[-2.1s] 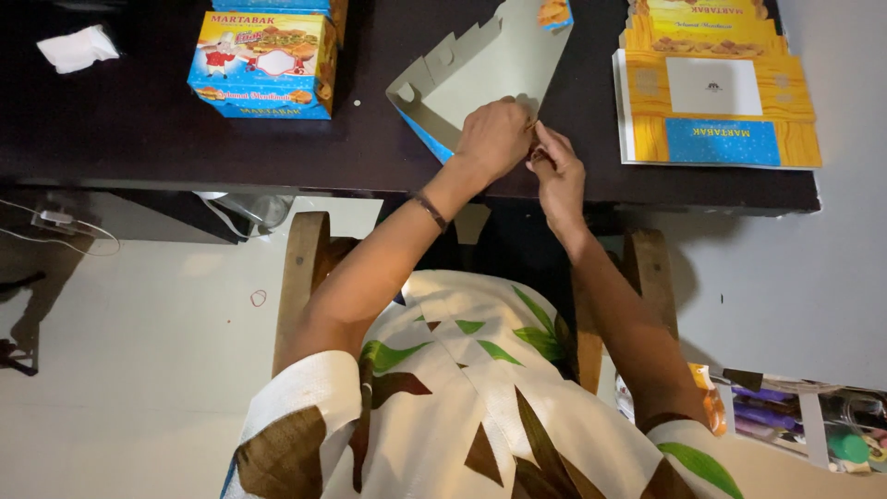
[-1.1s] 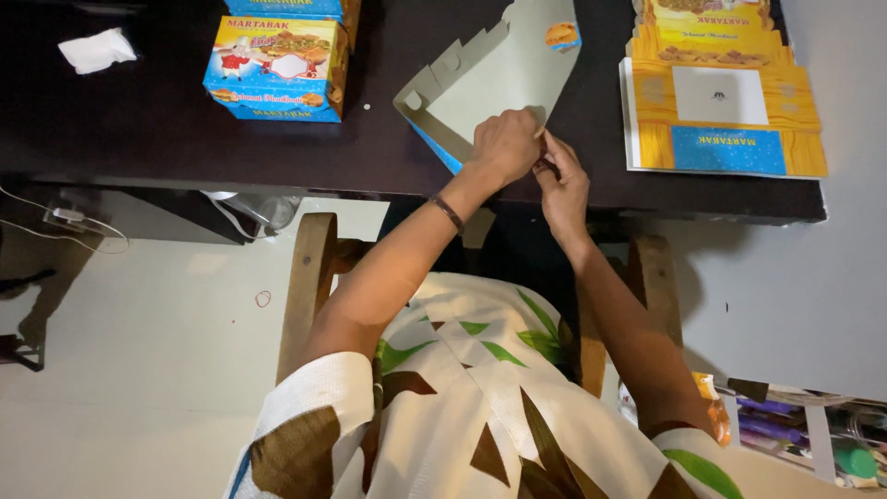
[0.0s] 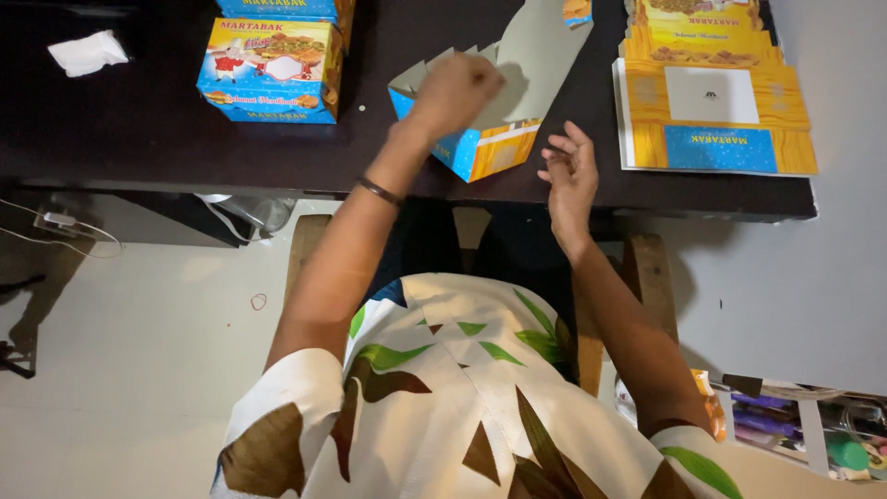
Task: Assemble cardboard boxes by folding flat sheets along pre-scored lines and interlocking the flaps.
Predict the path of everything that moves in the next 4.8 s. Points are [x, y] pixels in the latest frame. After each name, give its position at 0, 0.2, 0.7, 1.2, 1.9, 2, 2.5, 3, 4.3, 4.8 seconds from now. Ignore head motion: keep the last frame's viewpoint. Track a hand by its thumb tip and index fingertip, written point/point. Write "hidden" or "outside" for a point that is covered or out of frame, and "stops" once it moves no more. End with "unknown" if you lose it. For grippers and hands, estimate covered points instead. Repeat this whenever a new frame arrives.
blue and yellow cardboard box: [488, 105] [486, 104] [492, 108] [498, 108] [509, 114] [510, 113] [522, 108] [526, 112] [519, 118] [515, 119]
left hand: [500, 75]/[496, 101] [431, 49]/[423, 25] [429, 125]/[435, 109] [492, 200]/[497, 169] [447, 143]/[451, 133] [451, 136]/[459, 125] [501, 149]/[500, 157] [500, 125]/[494, 135] [513, 161]/[520, 156] [504, 150]/[498, 158]
right hand: [556, 153]/[568, 126] [553, 157]/[556, 140] [560, 141]/[565, 128] [555, 151]/[569, 110] [580, 157]/[568, 131] [576, 160]/[562, 135] [532, 149]/[537, 128] [514, 163]/[520, 170] [496, 174]/[508, 194] [518, 163]/[518, 163]

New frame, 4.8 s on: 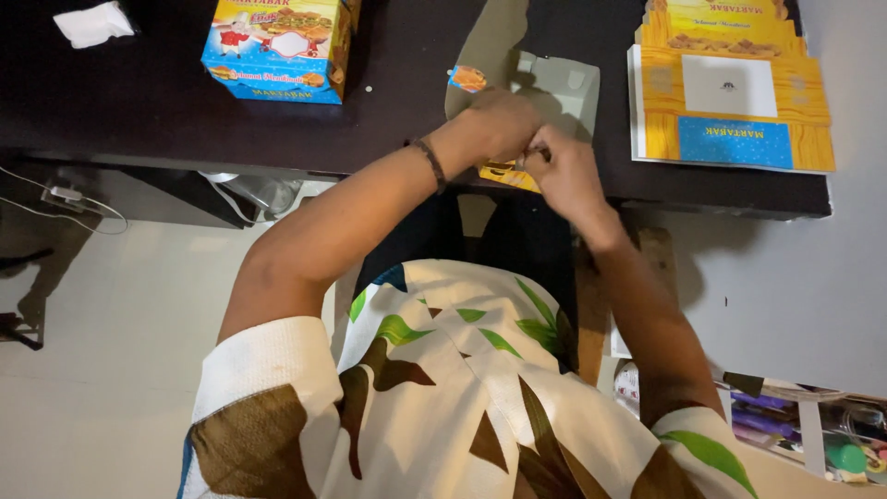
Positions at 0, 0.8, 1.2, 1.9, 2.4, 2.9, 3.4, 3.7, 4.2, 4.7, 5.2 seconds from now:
blue and yellow cardboard box: [532, 111] [539, 113] [537, 112] [540, 122] [546, 133] [547, 133] [550, 133] stops
left hand: [519, 143]/[513, 150] [532, 148]/[532, 147] [531, 160]/[534, 159] [487, 181]/[495, 178] [493, 155]/[487, 160] [489, 150]/[483, 158] [488, 168]/[489, 163] [478, 171]/[469, 159] [478, 175]/[465, 164] [476, 170]/[475, 169] [473, 177]/[472, 175]
right hand: [533, 157]/[533, 156] [529, 154]/[541, 148] [526, 164]/[544, 141] [507, 167]/[506, 159] [506, 173]/[501, 167] [479, 148]/[493, 159] [478, 149]/[482, 153] [488, 151]/[490, 151] [488, 156]/[489, 157] stops

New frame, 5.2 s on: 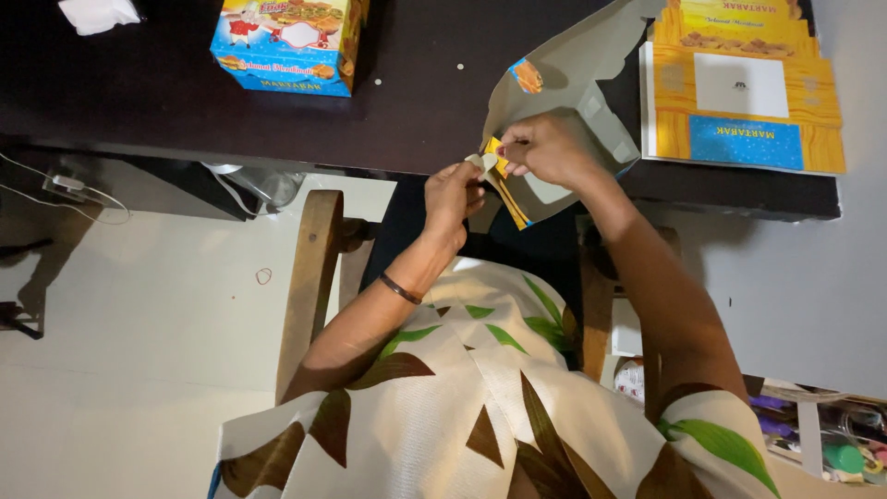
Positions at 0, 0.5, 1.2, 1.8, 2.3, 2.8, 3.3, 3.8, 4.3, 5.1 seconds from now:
blue and yellow cardboard box: [560, 136] [558, 137] [557, 147] [559, 148] [559, 150] [556, 148] [556, 151] [555, 153] [552, 157] [548, 158]
left hand: [481, 173]/[480, 171] [487, 170]/[483, 177] [487, 160]/[480, 172] [490, 151]/[481, 161] [493, 151]/[483, 160] [491, 150]/[485, 158] [490, 152]/[486, 161] [488, 154]/[485, 165] [495, 155]/[493, 160] [476, 153]/[478, 159]

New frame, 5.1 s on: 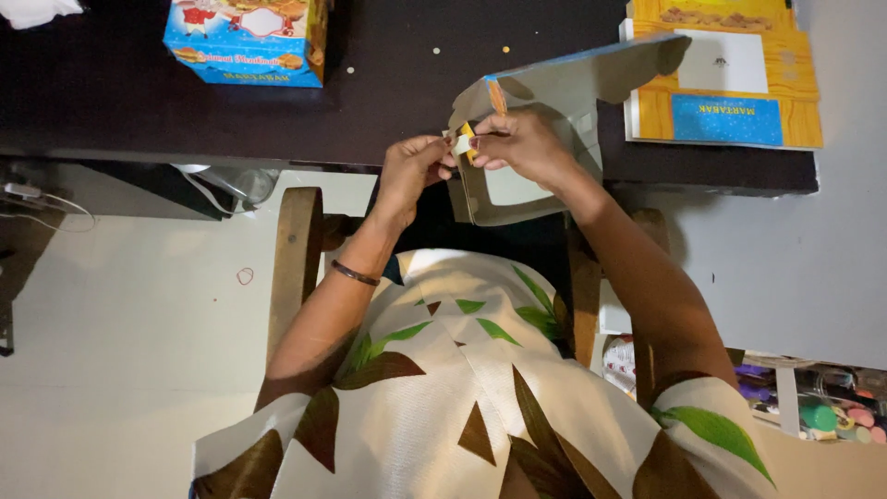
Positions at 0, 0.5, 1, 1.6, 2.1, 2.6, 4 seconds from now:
left hand: [452, 142]/[455, 148] [456, 142]/[463, 147] [469, 142]/[461, 152] [480, 150]/[454, 132] [463, 148]/[457, 132] [457, 146]/[452, 141] [476, 159]/[464, 124]

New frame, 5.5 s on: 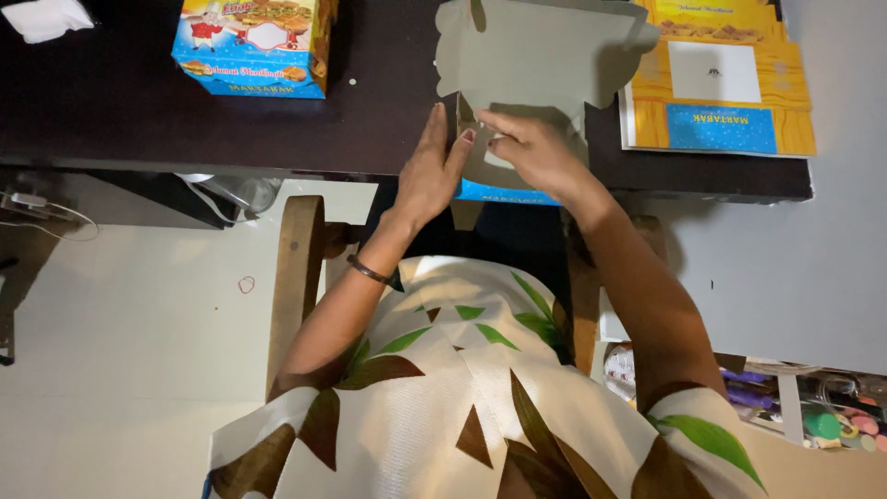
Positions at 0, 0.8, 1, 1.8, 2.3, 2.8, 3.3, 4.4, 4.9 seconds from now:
left hand: [471, 134]/[442, 106] [438, 63]/[451, 20] [438, 58]/[453, 30] [485, 53]/[470, 69] [484, 67]/[479, 36] [450, 53]/[458, 10] [453, 50]/[460, 14] [452, 60]/[452, 24] [464, 54]/[470, 39]
right hand: [495, 144]/[480, 107] [612, 95]/[605, 84] [620, 91]/[614, 83] [604, 74]/[615, 93] [623, 74]/[610, 63] [631, 80]/[620, 57] [640, 69]/[626, 62] [627, 97]/[615, 85] [625, 94]/[646, 45]

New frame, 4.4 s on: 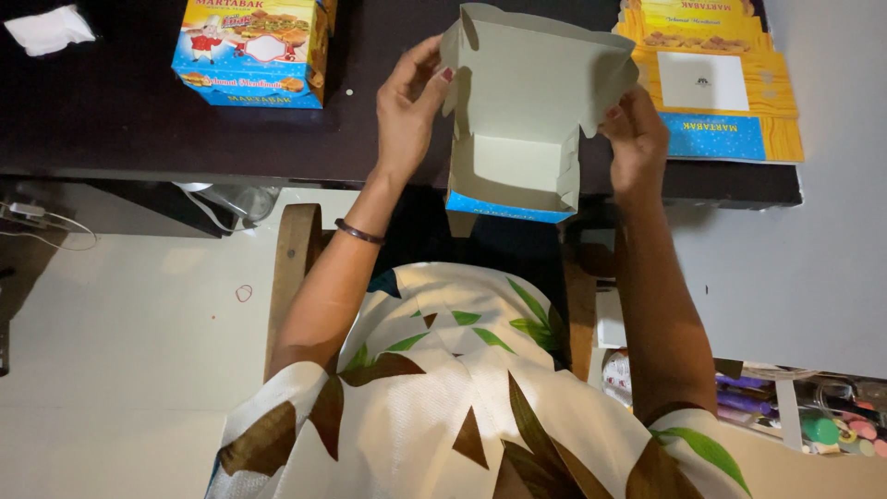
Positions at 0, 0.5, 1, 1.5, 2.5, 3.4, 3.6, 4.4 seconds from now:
blue and yellow cardboard box: [518, 136] [518, 137] [514, 146] [514, 163] [506, 162] [511, 144] [510, 145] [491, 141]
left hand: [443, 74]/[443, 40] [454, 68]/[460, 53] [454, 97]/[459, 87] [441, 149]/[446, 138] [429, 124]/[434, 113] [436, 131]/[443, 134] [428, 107]/[422, 81] [445, 105]/[456, 72]
right hand: [612, 108]/[602, 97] [610, 106]/[628, 59] [618, 114]/[633, 71] [597, 160]/[597, 125] [599, 161]/[588, 138] [562, 189]/[591, 147] [577, 166]/[611, 132] [554, 136]/[571, 165]

